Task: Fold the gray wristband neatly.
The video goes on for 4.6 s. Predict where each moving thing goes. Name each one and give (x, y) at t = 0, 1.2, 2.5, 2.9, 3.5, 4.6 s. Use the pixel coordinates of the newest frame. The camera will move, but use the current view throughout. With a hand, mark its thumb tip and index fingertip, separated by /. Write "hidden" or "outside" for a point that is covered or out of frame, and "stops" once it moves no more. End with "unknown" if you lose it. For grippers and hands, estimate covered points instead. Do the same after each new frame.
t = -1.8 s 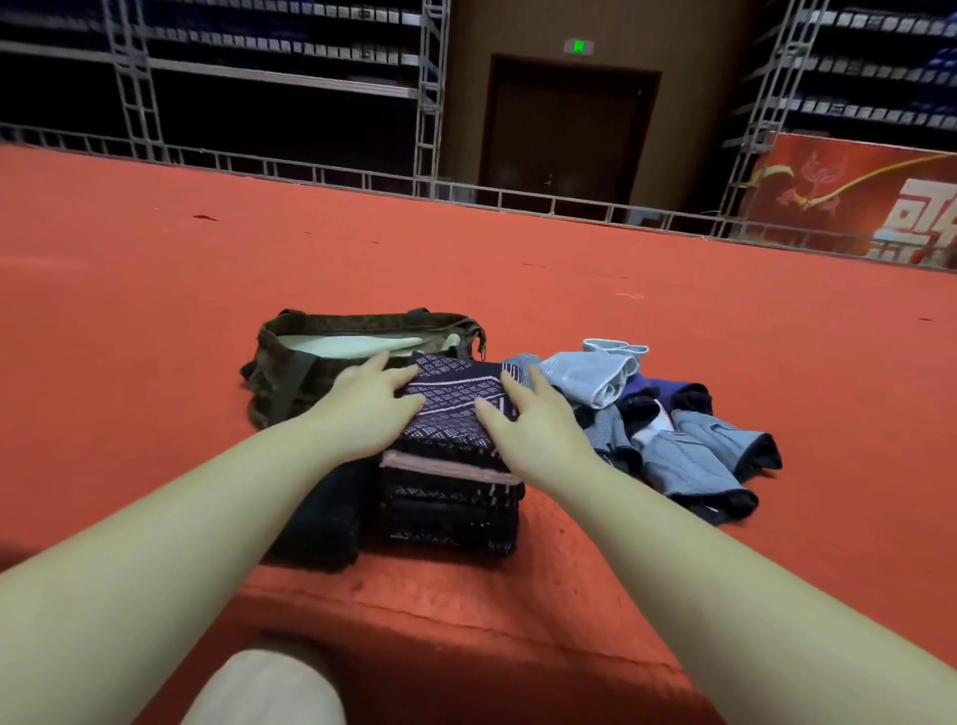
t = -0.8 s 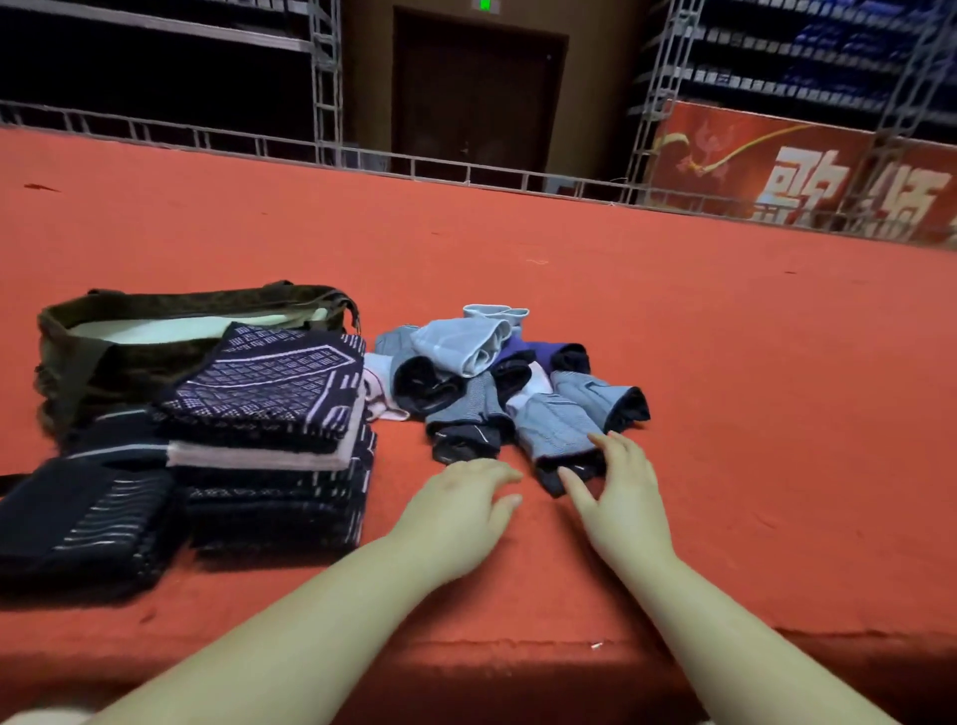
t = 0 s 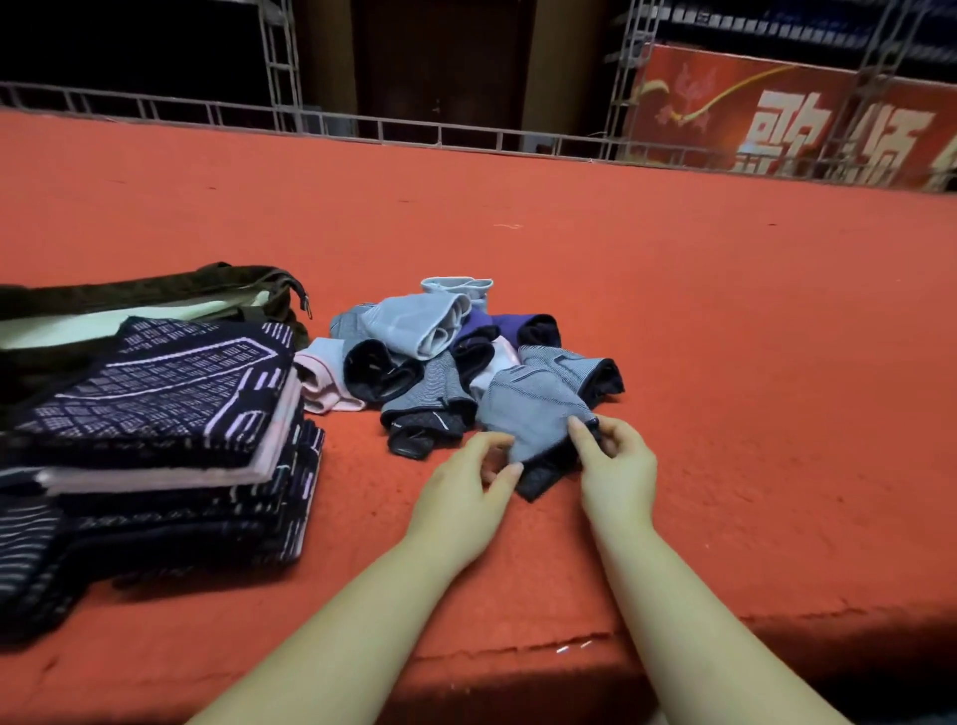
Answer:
black wristband with gray pattern: (535, 419) outside outside hidden hidden outside
left hand: (516, 464)/(515, 440) (314, 660)/(322, 635) outside unknown
right hand: (573, 420)/(576, 421) (449, 673)/(406, 704) outside unknown

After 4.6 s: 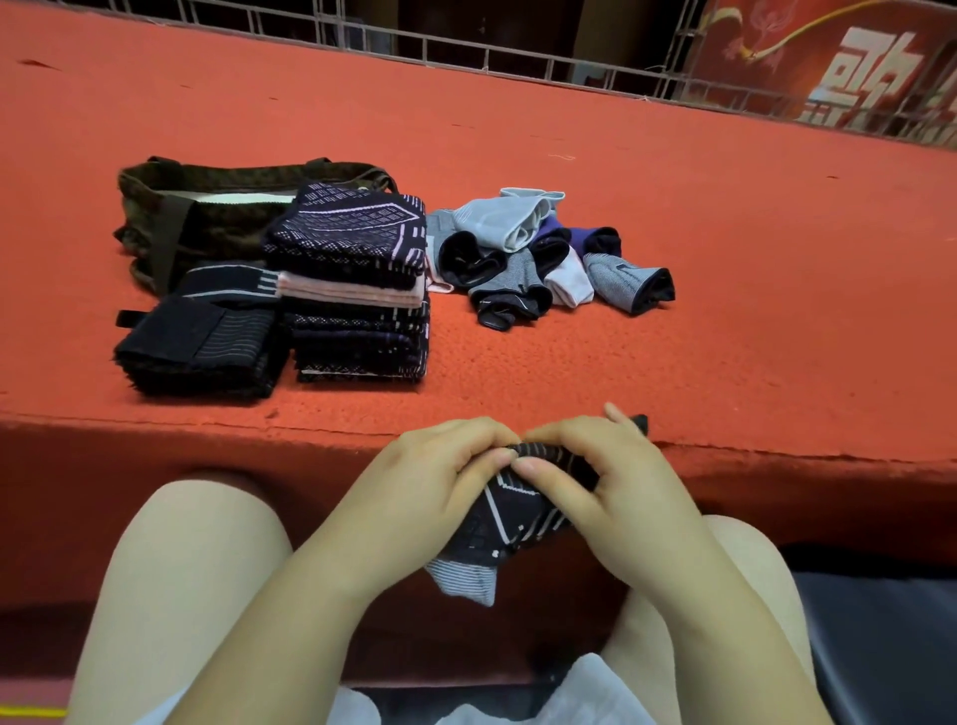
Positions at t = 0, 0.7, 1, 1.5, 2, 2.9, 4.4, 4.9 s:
black wristband with gray pattern: (508, 516) (557, 467) (550, 463) (570, 433) (555, 441) (538, 433) (565, 399) (561, 418)
left hand: (507, 447)/(527, 456) (463, 432)/(441, 446) (428, 398)/(439, 415) (529, 396)/(528, 362) (511, 414)/(524, 391) (447, 426)/(440, 414) (413, 418)/(426, 411) (539, 399)/(532, 366)
right hand: (518, 455)/(512, 444) (621, 396)/(613, 429) (622, 401)/(610, 432) (545, 356)/(557, 369) (523, 398)/(533, 381) (534, 401)/(536, 395) (598, 372)/(608, 370) (578, 378)/(585, 367)

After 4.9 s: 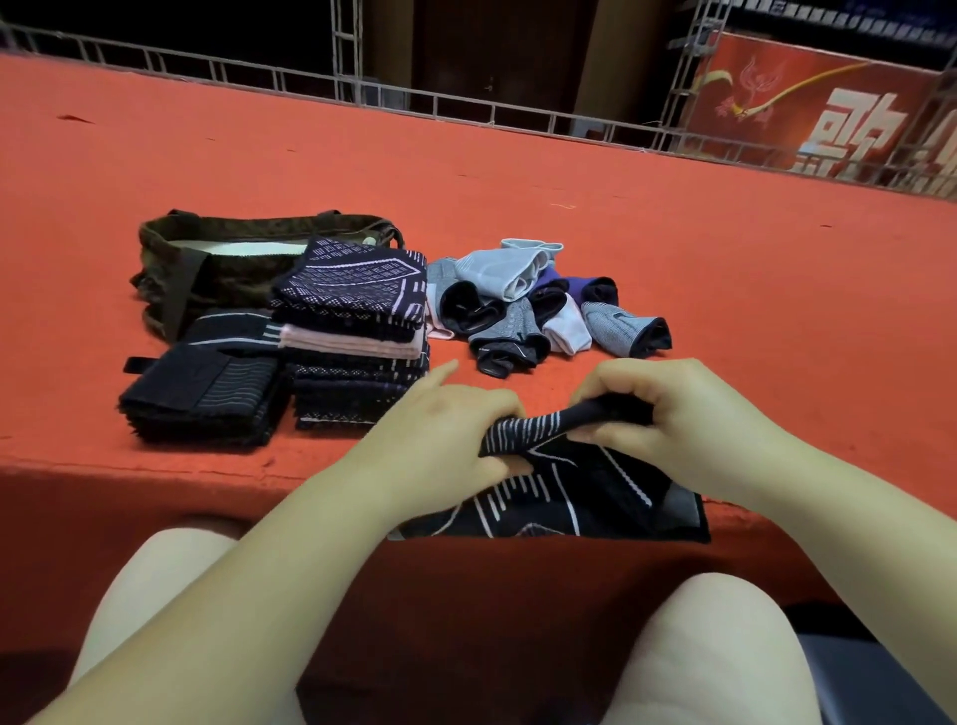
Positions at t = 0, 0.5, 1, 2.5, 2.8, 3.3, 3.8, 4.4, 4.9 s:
black wristband with gray pattern: (553, 475) (538, 463) (541, 464) (594, 445) (578, 465) (570, 464) (578, 468) (566, 490) (573, 505)
left hand: (532, 455)/(526, 420) (433, 406)/(459, 420) (414, 409)/(407, 385) (454, 372)/(471, 364) (525, 427)/(508, 351) (524, 515)/(519, 435) (530, 458)/(503, 461) (584, 433)/(564, 427) (579, 478)/(568, 447)
right hand: (569, 435)/(575, 426) (642, 436)/(647, 435) (645, 400)/(632, 386) (690, 363)/(671, 367) (654, 406)/(670, 368) (610, 462)/(635, 418) (518, 481)/(508, 502) (625, 463)/(654, 412) (632, 476)/(648, 460)

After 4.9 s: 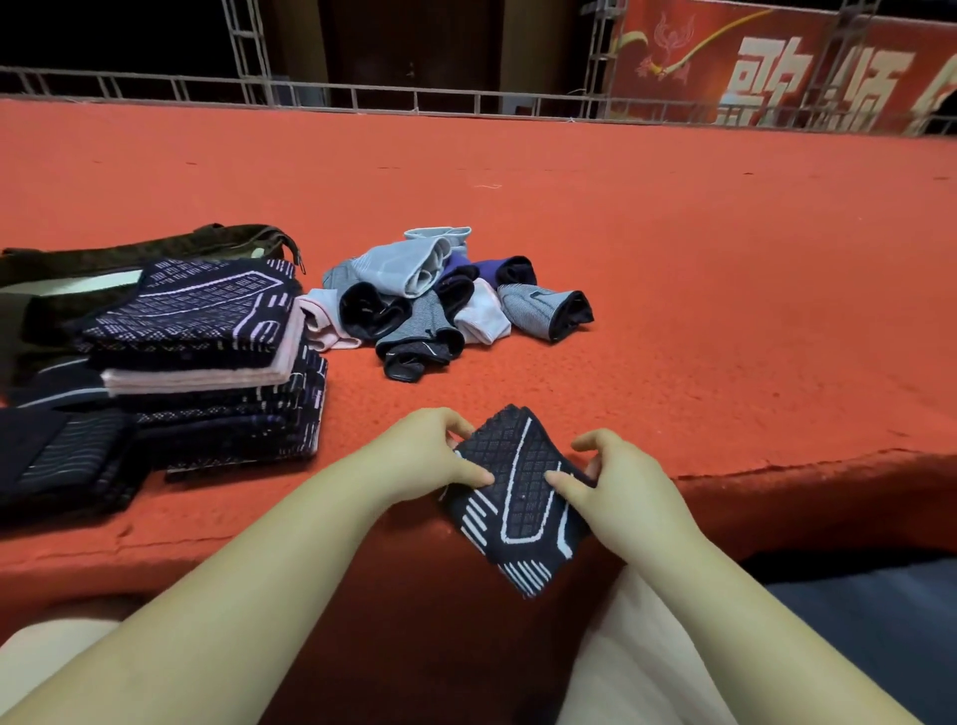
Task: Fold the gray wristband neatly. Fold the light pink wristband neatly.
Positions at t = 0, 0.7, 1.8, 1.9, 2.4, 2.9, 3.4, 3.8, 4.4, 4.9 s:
black wristband with gray pattern: (520, 496) (463, 419) (429, 441) (429, 441) (409, 419) stops
light pink wristband: (326, 320) (326, 320) (326, 320) (326, 320) (326, 320) (327, 309) (305, 257) (342, 199) (326, 203) (313, 360)
left hand: (492, 480)/(480, 446) (419, 386)/(460, 390) (426, 433)/(411, 383) (427, 433)/(413, 385) (321, 206)/(335, 214) (321, 294)/(309, 293) (288, 236)/(303, 232) (325, 206)/(319, 180) (343, 169)/(335, 124) (306, 307)/(321, 313)
right hand: (548, 467)/(566, 446) (509, 425)/(486, 430) (436, 413)/(426, 386) (435, 414)/(424, 386) (359, 277)/(359, 272) (345, 299)/(354, 320) (334, 262)/(338, 258) (354, 225)/(345, 233) (338, 184)/(353, 194) (345, 300)/(335, 311)

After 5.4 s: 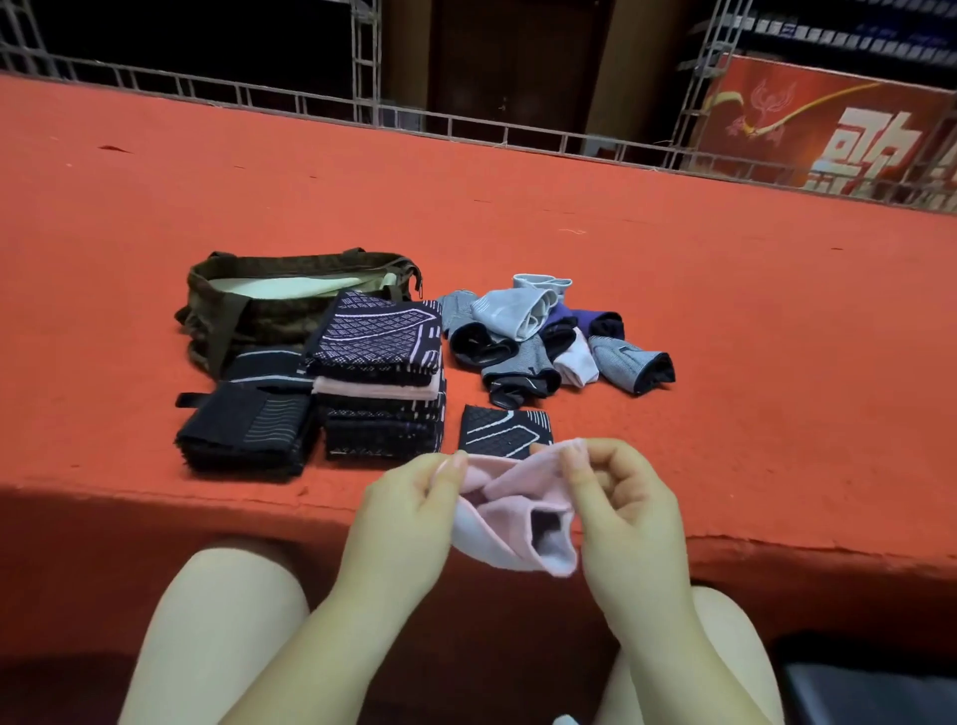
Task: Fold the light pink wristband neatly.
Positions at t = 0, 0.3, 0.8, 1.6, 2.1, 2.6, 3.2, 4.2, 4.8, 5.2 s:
light pink wristband: (516, 508) (490, 518) (494, 545) (505, 643) (511, 647) (518, 627) (510, 615) (500, 624) (532, 669) (522, 656)
left hand: (460, 451)/(482, 481) (383, 465)/(421, 486) (295, 496)/(334, 489) (517, 607)/(498, 580) (504, 603)/(502, 591) (463, 630)/(439, 597) (401, 517)/(387, 556) (459, 540)/(465, 512) (432, 538)/(444, 551) (452, 558)/(492, 556)
right hand: (565, 447)/(551, 463) (604, 480)/(578, 488) (683, 521)/(657, 516) (622, 514)/(607, 531) (537, 567)/(530, 503) (596, 553)/(587, 585) (602, 560)/(580, 568) (512, 568)/(505, 561) (541, 571)/(539, 599) (530, 557)/(537, 593)

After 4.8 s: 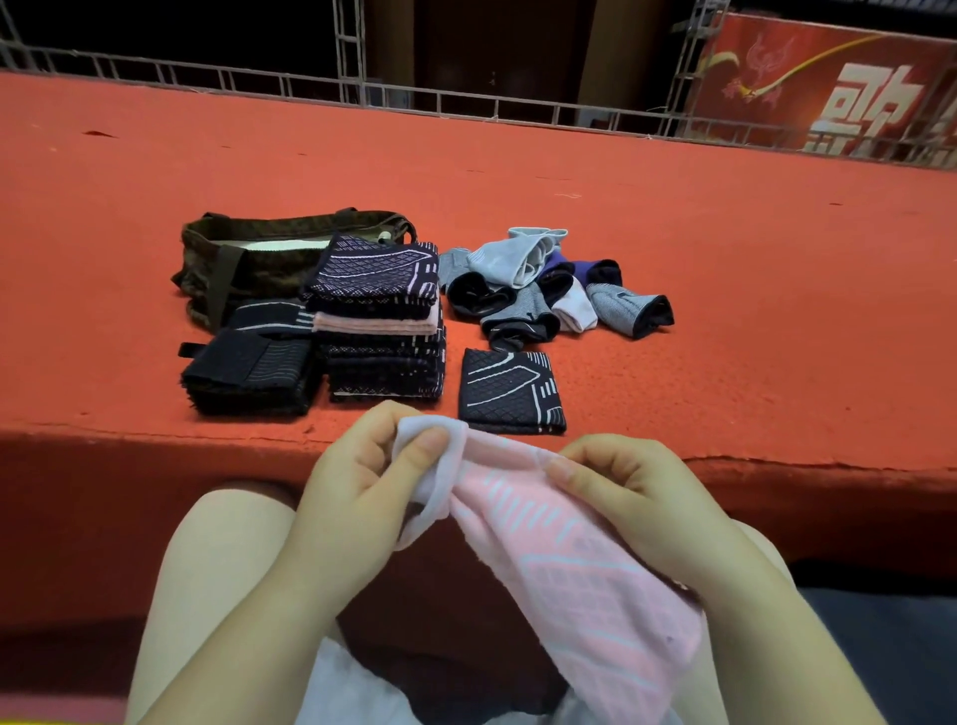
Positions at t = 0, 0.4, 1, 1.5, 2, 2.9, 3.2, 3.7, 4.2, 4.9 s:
light pink wristband: (538, 546) (529, 546) (514, 519) (525, 492) (542, 488) (442, 418) (481, 469) (575, 590) (560, 519) (510, 495)
left hand: (436, 431)/(448, 444) (457, 457)/(496, 453) (459, 467)/(433, 458) (440, 464)/(420, 435) (487, 459)/(475, 426) (306, 330)/(337, 354) (358, 393)/(357, 391) (565, 501)/(571, 441) (518, 482)/(508, 486) (544, 501)/(490, 490)
right hand: (544, 463)/(543, 492) (533, 465)/(541, 496) (557, 438)/(571, 483) (596, 427)/(605, 474) (598, 425)/(601, 475) (530, 491)/(520, 451) (591, 430)/(570, 415) (595, 417)/(569, 437) (627, 405)/(600, 439) (517, 497)/(525, 490)

